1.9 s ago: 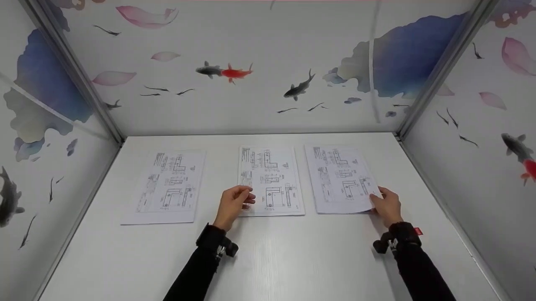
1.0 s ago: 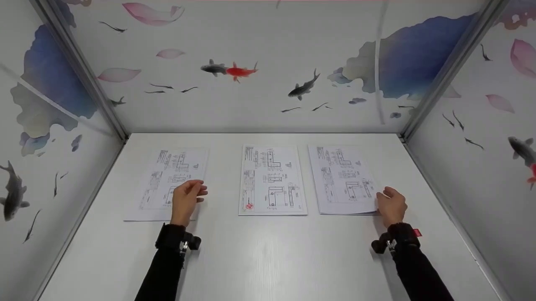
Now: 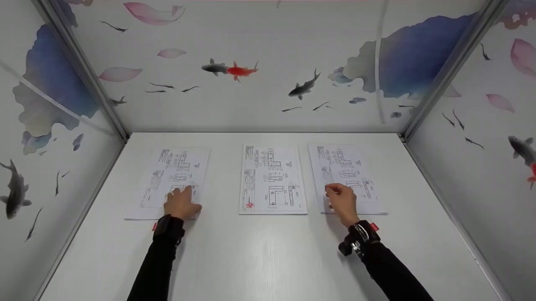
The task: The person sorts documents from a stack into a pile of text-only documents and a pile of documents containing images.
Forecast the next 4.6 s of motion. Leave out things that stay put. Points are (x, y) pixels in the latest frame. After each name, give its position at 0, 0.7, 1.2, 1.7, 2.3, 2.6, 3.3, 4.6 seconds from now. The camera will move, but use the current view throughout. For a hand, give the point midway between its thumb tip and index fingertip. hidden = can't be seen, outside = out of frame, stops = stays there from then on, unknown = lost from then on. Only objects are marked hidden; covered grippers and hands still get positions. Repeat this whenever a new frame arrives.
white sheet with technical drawing: (172, 181) (173, 181) (176, 183) (178, 184) (206, 170) (231, 155) (243, 147) (268, 165)
left hand: (200, 199) (193, 193) (199, 191) (205, 197) (225, 190) (243, 189) (248, 188) (243, 181)
right hand: (329, 188) (293, 193) (264, 203) (246, 201) (237, 178) (241, 170) (265, 165) (295, 175)

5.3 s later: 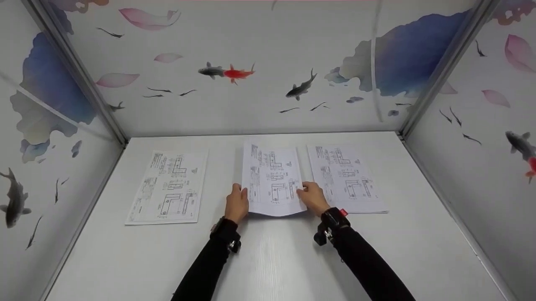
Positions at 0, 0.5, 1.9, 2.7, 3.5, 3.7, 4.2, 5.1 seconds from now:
bundle of technical drawing sheets: (170, 186) (170, 186) (170, 186) (170, 186) (170, 186) (170, 186) (163, 185) (168, 167)
left hand: (250, 190) (249, 196) (242, 203) (206, 196) (197, 202) (197, 202) (192, 203) (192, 186)
right hand: (301, 189) (305, 187) (306, 196) (295, 187) (268, 200) (267, 202) (266, 206) (256, 211)

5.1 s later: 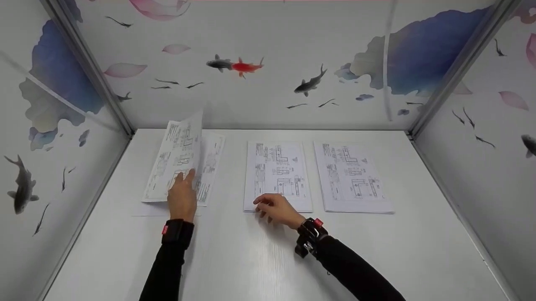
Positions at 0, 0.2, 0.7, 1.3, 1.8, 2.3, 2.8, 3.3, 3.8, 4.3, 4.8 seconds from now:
bundle of technical drawing sheets: (177, 161) (183, 168) (186, 174) (183, 173) (189, 167) (228, 155) (257, 155) (268, 138) (271, 145) (283, 151) (281, 156)
left hand: (197, 179) (202, 180) (212, 205) (203, 196) (207, 183) (236, 183) (266, 191) (275, 188) (240, 163) (255, 166) (255, 170)
right hand: (260, 206) (259, 207) (260, 207) (261, 207) (255, 206) (248, 179) (264, 166) (282, 163) (289, 165) (297, 162) (303, 162)

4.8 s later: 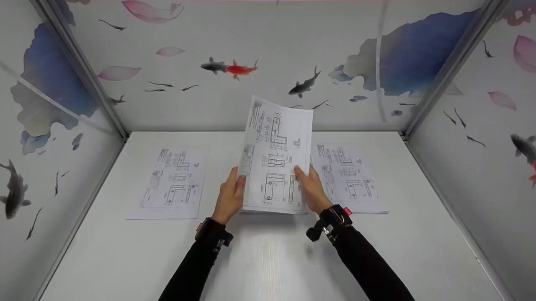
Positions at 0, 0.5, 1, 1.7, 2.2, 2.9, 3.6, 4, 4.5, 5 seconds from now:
bundle of technical drawing sheets: (276, 157) (280, 157) (307, 155) (328, 167) (340, 174) (344, 177) stops
left hand: (250, 171) (256, 169) (283, 185) (305, 199) (319, 204) (321, 200) (324, 204) (323, 202) (324, 206) (326, 213)
right hand: (298, 163) (303, 179) (332, 174) (359, 183) (373, 189) (377, 191) (384, 194) stops

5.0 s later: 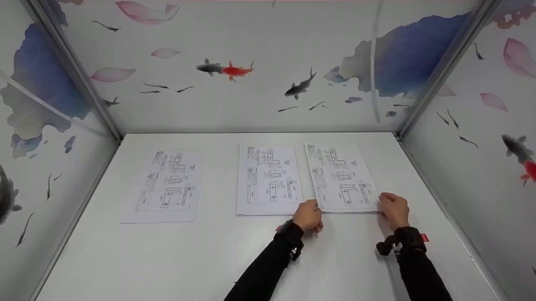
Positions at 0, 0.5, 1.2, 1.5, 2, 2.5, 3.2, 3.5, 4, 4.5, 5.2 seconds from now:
white sheet with technical drawing: (166, 184) (166, 184) (166, 184) (166, 184) (166, 184) (166, 184) (166, 184) (165, 183) (165, 183) (167, 183) (186, 176)
left hand: (323, 214) (323, 217) (307, 197) (295, 194) (266, 189) (232, 190) (193, 195) (191, 188) (190, 194) (193, 198) (205, 185)
right hand: (384, 196) (384, 196) (370, 188) (355, 188) (334, 188) (323, 186) (308, 189) (309, 190) (303, 191) (302, 193) (292, 194)

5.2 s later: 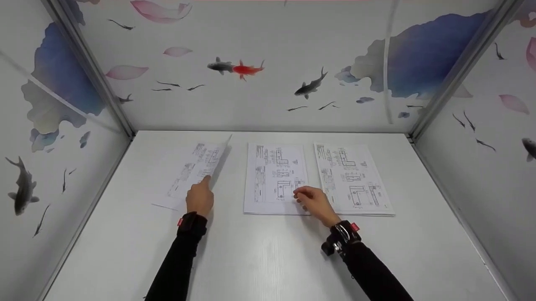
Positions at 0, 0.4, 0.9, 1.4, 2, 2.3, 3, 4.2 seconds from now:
white sheet with technical drawing: (195, 173) (208, 169) (241, 157) (271, 152) (274, 149) (280, 157) (284, 179) (279, 172)
left hand: (214, 183) (223, 179) (248, 175) (277, 180) (291, 184) (263, 176) (258, 185) (254, 185)
right hand: (299, 195) (292, 196) (278, 189) (280, 169) (294, 165) (304, 166) (311, 170) (309, 187)

